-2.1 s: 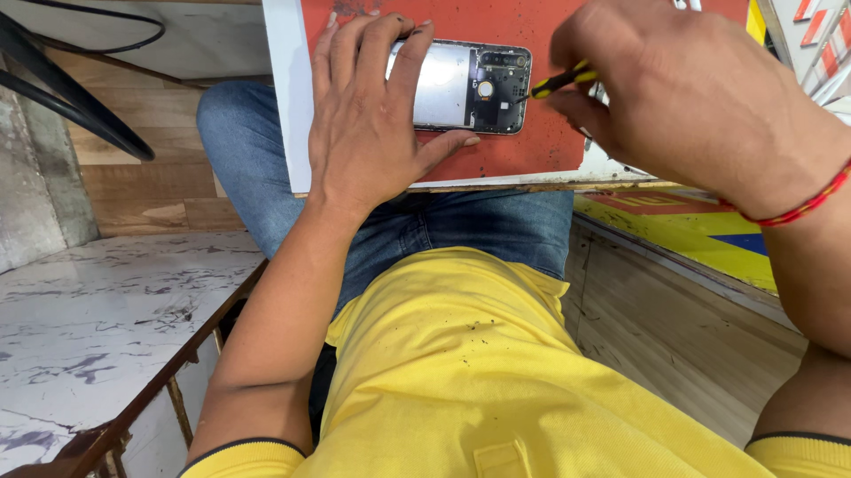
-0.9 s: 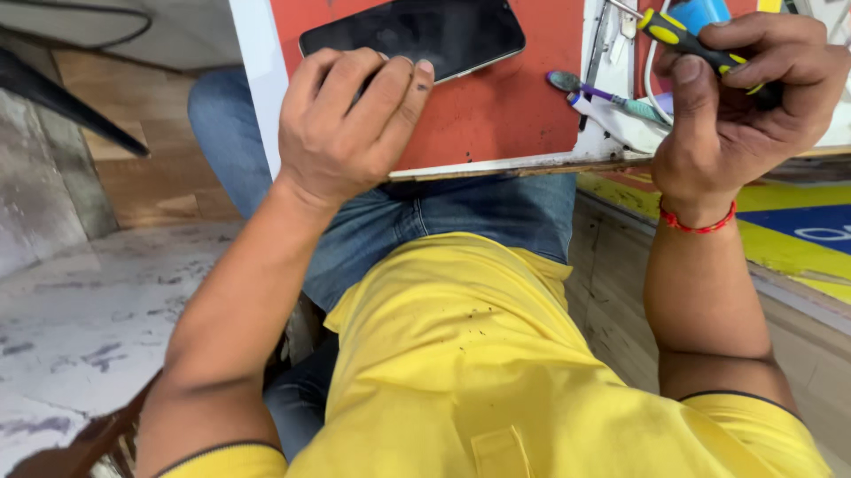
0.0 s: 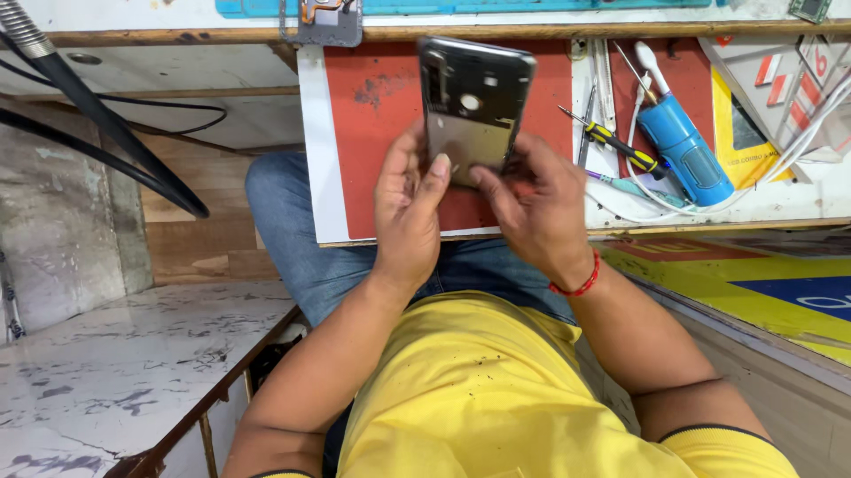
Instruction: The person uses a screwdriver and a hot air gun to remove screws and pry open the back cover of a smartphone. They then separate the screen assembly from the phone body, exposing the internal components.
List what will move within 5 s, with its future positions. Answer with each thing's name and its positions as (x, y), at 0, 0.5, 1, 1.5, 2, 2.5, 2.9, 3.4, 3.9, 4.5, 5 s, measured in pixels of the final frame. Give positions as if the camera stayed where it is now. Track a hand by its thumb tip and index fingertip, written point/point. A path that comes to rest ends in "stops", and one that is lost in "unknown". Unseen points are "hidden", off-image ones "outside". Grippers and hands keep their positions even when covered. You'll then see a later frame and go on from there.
smartphone with back cover removed: (472, 113) (470, 142) (448, 128) (437, 124) (435, 125) (431, 108) (432, 86) (466, 37) outside (503, 124) (504, 126)
left hand: (428, 155)/(431, 123) (477, 162)/(480, 104) (449, 118)/(446, 96) (465, 130)/(430, 96) (469, 133)/(431, 96) (480, 115)/(425, 94) (492, 94)/(412, 72) unknown
right hand: (481, 173)/(487, 144) (513, 140)/(489, 130) (501, 198)/(484, 187) (496, 179)/(491, 180) (489, 179)/(486, 178) (503, 159)/(509, 159) (505, 150)/(510, 147) outside outside (493, 182)/(490, 184) (490, 188)/(489, 192)

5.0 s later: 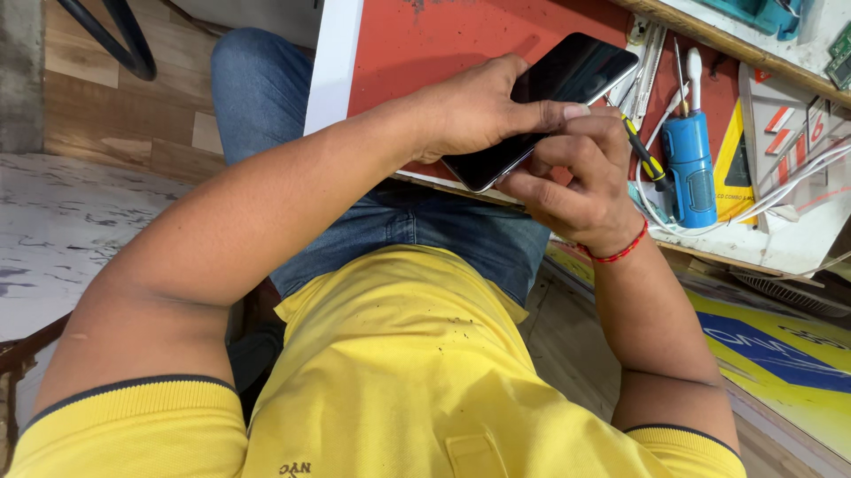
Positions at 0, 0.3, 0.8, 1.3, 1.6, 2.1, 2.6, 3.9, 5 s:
smartphone with back cover removed: (539, 112) (539, 110) (535, 112) (534, 108) (523, 119) (532, 120) (531, 125) stops
left hand: (574, 114)/(540, 88) (578, 110)/(534, 91) (572, 110)/(533, 102) (560, 91)/(522, 93) (566, 73)/(526, 111) (568, 86)/(515, 117) (573, 100)/(509, 118) (570, 110)/(495, 115) (578, 117)/(509, 130)
right hand: (502, 175)/(504, 181) (497, 170)/(507, 176) (502, 179)/(495, 173) (513, 159)/(515, 141) (571, 119)/(582, 105) (530, 144)/(530, 149) (532, 150)/(539, 152) (551, 130)/(577, 123) (568, 102)/(629, 80)

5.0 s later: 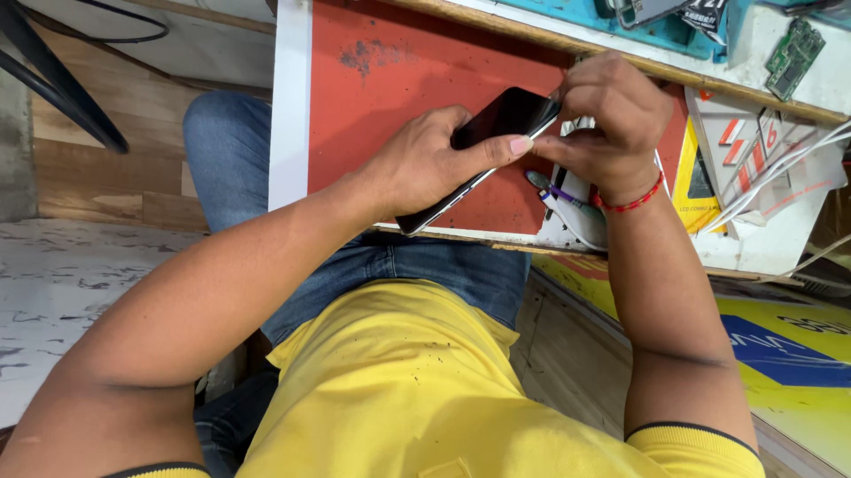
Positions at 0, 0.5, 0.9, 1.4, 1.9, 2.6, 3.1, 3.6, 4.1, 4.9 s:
smartphone with back cover removed: (481, 157) (500, 139) (475, 164) (470, 152) (485, 174) (485, 289) (509, 282) (517, 222) (490, 200) (462, 217)
left hand: (521, 148)/(469, 159) (536, 147)/(543, 110) (530, 140)/(529, 154) (503, 103)/(528, 142) (433, 97)/(495, 105) (481, 219)/(532, 241) (503, 209)/(558, 246) (537, 173)/(557, 192) (525, 138)/(550, 190) (502, 158)/(531, 193)
right hand: (516, 131)/(568, 105) (531, 142)/(598, 110) (512, 139)/(574, 113) (506, 134)/(574, 90) (545, 135)/(593, 95) (542, 219)/(556, 203) (568, 192)/(563, 188) (576, 162)/(577, 141) (572, 128)/(563, 114) (534, 148)/(555, 137)

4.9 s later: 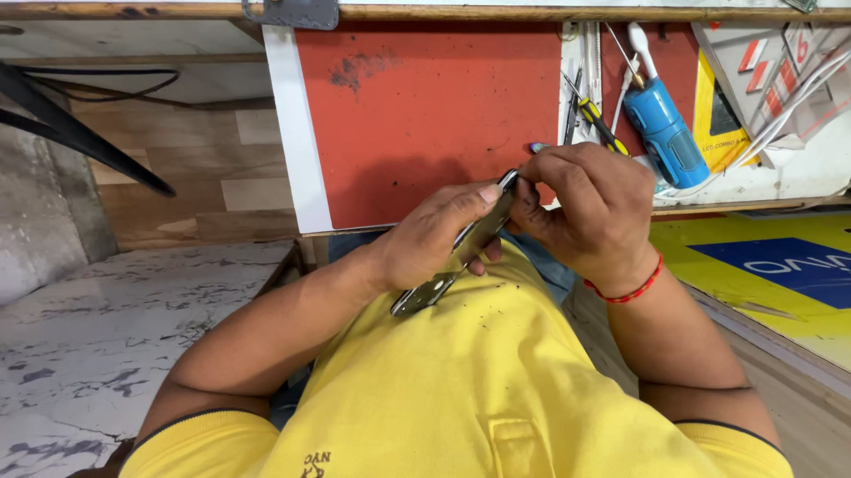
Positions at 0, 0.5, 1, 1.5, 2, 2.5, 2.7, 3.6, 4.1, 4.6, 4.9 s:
smartphone with back cover removed: (459, 246) (461, 235) (467, 212) (478, 203) (481, 202) (479, 220) (482, 215) (474, 217) (471, 214) (475, 225) (479, 217)
left hand: (486, 185)/(526, 202) (493, 178)/(530, 200) (482, 146)/(534, 187) (468, 142)/(538, 170) (462, 131)/(536, 172) (483, 155)/(532, 168) (487, 159)/(534, 169) (482, 175)/(518, 169) (474, 163)/(509, 172) (494, 172)/(520, 187) (476, 169)/(517, 177)
right hand: (516, 171)/(531, 163) (536, 166)/(546, 158) (548, 152)/(557, 151) (613, 137)/(608, 159) (562, 133)/(552, 132) (538, 149)/(548, 139) (545, 154)/(544, 137) (526, 149)/(525, 133) (521, 157)/(527, 132) (538, 159)/(543, 144) (544, 150)/(533, 137)

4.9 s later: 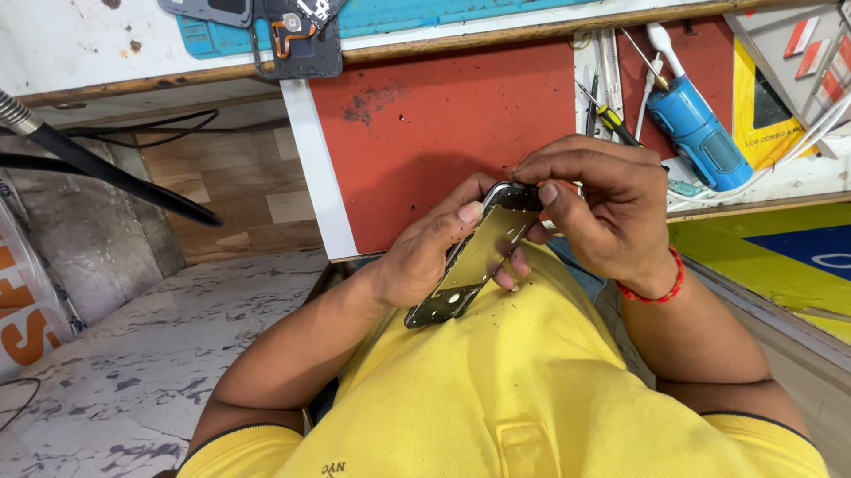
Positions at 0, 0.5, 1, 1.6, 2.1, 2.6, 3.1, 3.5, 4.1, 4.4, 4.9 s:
smartphone with back cover removed: (476, 252) (470, 261) (471, 257) (469, 264) (476, 247) (469, 242) (457, 228) (455, 228) (438, 223) (404, 209) (404, 211)
blue electric tool with metal rod: (698, 133) (698, 133) (698, 133) (698, 133) (698, 133) (698, 133) (691, 126) (802, 167) (658, 187) (612, 181) (590, 179)
left hand: (469, 207)/(515, 207) (481, 211)/(514, 218) (474, 203)/(516, 211) (489, 212)/(517, 224) (476, 195)/(522, 203) (442, 181)/(517, 185) (447, 185)/(508, 175) (448, 186)/(505, 174) (467, 189)/(484, 196) (454, 201)/(450, 194) (457, 207)/(455, 196)
right hand: (535, 185)/(523, 172) (522, 191)/(522, 176) (525, 193)/(526, 176) (526, 202)/(532, 189) (568, 173)/(582, 164) (556, 153)/(558, 161) (670, 141)/(709, 95) (764, 185)/(800, 143) (635, 207)/(645, 155) (595, 196)/(590, 150) (573, 195)/(568, 150)

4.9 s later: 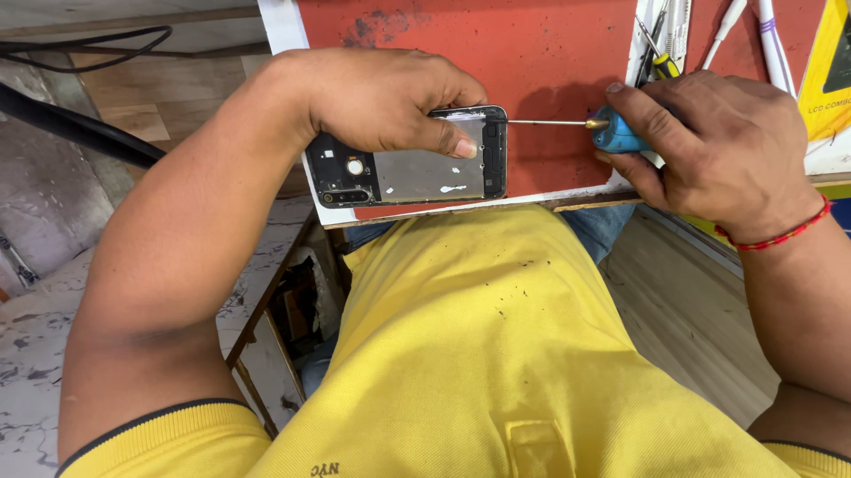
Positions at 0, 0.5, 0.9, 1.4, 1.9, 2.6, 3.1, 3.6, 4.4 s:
smartphone with back cover removed: (407, 157) (403, 163) (401, 160) (398, 162) (398, 163) (400, 162) (392, 161) stops
blue electric tool with metal rod: (636, 131) (632, 132) (622, 143) (621, 147) (622, 150) (618, 145) (603, 149) (604, 161) (603, 165)
left hand: (473, 156)/(468, 143) (460, 164)/(464, 150) (462, 162)/(462, 148) (457, 165)/(457, 149) (456, 163)/(453, 145) (457, 163)/(459, 153) (448, 162)/(452, 150) (448, 161)/(449, 148) (444, 161)/(452, 143)
right hand: (608, 150)/(615, 92) (604, 153)/(608, 94) (595, 164)/(593, 108) (597, 169)/(594, 117) (598, 173)/(593, 119) (598, 157)/(598, 100) (586, 170)/(580, 118) (588, 184)/(578, 131) (589, 189)/(576, 134)

